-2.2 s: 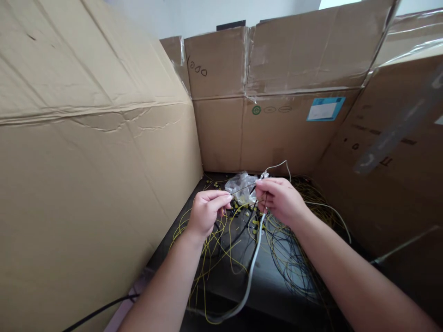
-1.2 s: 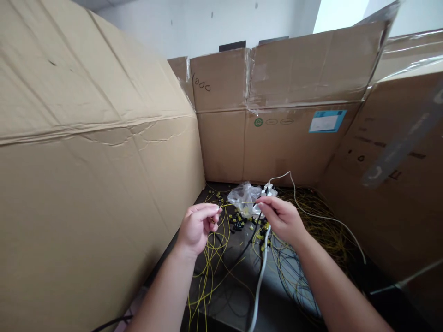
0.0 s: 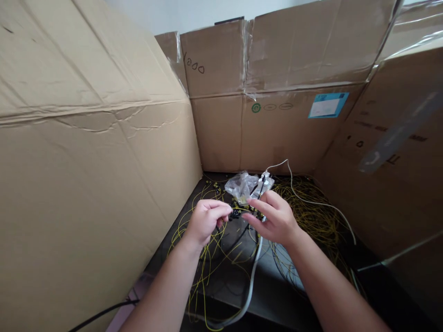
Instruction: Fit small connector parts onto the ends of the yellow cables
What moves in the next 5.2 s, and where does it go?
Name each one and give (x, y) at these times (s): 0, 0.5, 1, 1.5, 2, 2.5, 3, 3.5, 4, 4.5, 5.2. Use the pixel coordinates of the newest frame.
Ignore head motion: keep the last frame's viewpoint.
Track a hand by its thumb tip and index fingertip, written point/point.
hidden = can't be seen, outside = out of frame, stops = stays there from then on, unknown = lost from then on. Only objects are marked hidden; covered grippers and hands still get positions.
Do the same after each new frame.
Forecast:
thin yellow cable: (237, 211) (239, 209) (244, 206) (241, 212) (243, 206) (245, 207) (251, 201) (248, 198) (233, 198) (238, 223) (239, 207)
left hand: (231, 208)/(233, 214) (232, 209)/(234, 215) (235, 211)/(238, 215) (237, 213)/(239, 216) (235, 207)/(237, 213) (237, 205)/(240, 216) (248, 200)/(242, 215) (241, 195)/(245, 196) (217, 186)/(221, 190) (213, 186)/(217, 188) (226, 194)/(230, 193)
right hand: (249, 216)/(248, 202) (248, 213)/(244, 210) (255, 208)/(251, 206) (250, 213)/(245, 213) (253, 207)/(253, 211) (254, 207)/(254, 213) (247, 212)/(246, 220) (245, 206)/(242, 213) (246, 206)/(243, 209) (268, 195)/(266, 194) (252, 211)/(254, 213)

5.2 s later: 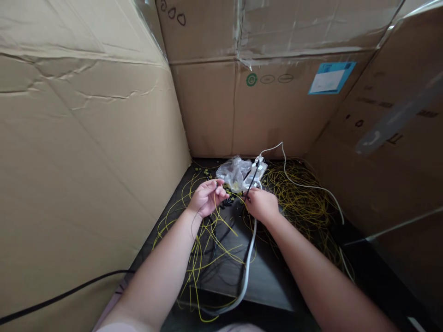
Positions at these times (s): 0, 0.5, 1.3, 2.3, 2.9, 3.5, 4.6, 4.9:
small black connector: (221, 184) (231, 187) (229, 188) hidden (234, 189) stops
left hand: (217, 181)/(222, 181) (227, 190)/(234, 186) (229, 193)/(231, 185) unknown
right hand: (245, 197)/(247, 199) (239, 199)/(243, 201) (246, 202)/(245, 202) (243, 196)/(239, 191) (236, 196)/(232, 197) (239, 196)/(236, 200) stops

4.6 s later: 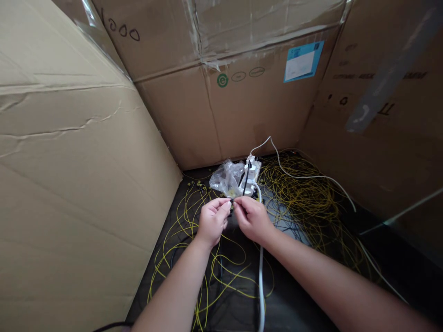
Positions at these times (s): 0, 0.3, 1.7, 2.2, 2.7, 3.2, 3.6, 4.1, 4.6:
thin yellow cable: (232, 205) (231, 205) (228, 235) (228, 237) (228, 238) (229, 238) (228, 239) (230, 243) (228, 238)

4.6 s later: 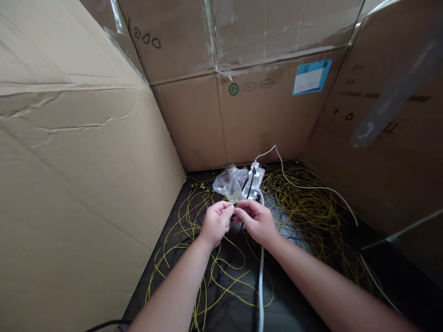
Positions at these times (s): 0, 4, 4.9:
thin yellow cable: (230, 242) (203, 220) hidden
left hand: (233, 206)/(235, 208) (198, 183)/(199, 185) (212, 227)/(201, 242)

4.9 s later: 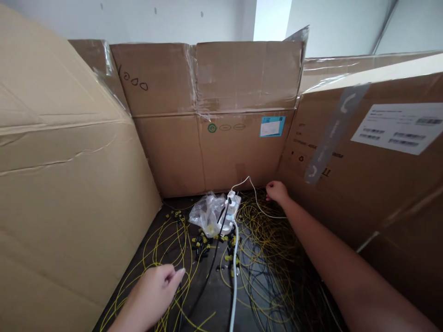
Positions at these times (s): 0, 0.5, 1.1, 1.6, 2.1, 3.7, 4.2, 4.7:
thin yellow cable: hidden hidden (260, 183) (264, 190) (266, 190) (283, 152) hidden hidden
left hand: (183, 270)/(170, 291) (181, 278)/(173, 299) (182, 277)/(174, 299) (182, 278)/(174, 299) (182, 279)/(174, 299) (183, 279)/(174, 300) (183, 279)/(174, 300) (183, 257)/(169, 283)
right hand: (264, 189)/(263, 189) (259, 189)/(262, 192) (263, 176)/(262, 176) (269, 184)/(269, 184) (267, 189)/(269, 188) (302, 92)/(294, 94) unknown

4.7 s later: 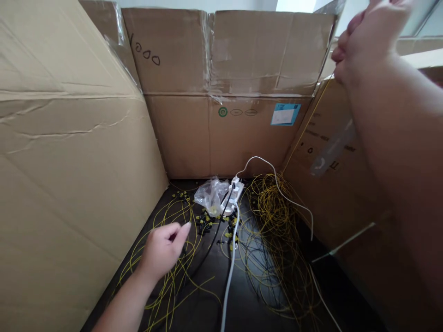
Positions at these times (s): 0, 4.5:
left hand: (190, 227)/(177, 246) (187, 208)/(182, 213)

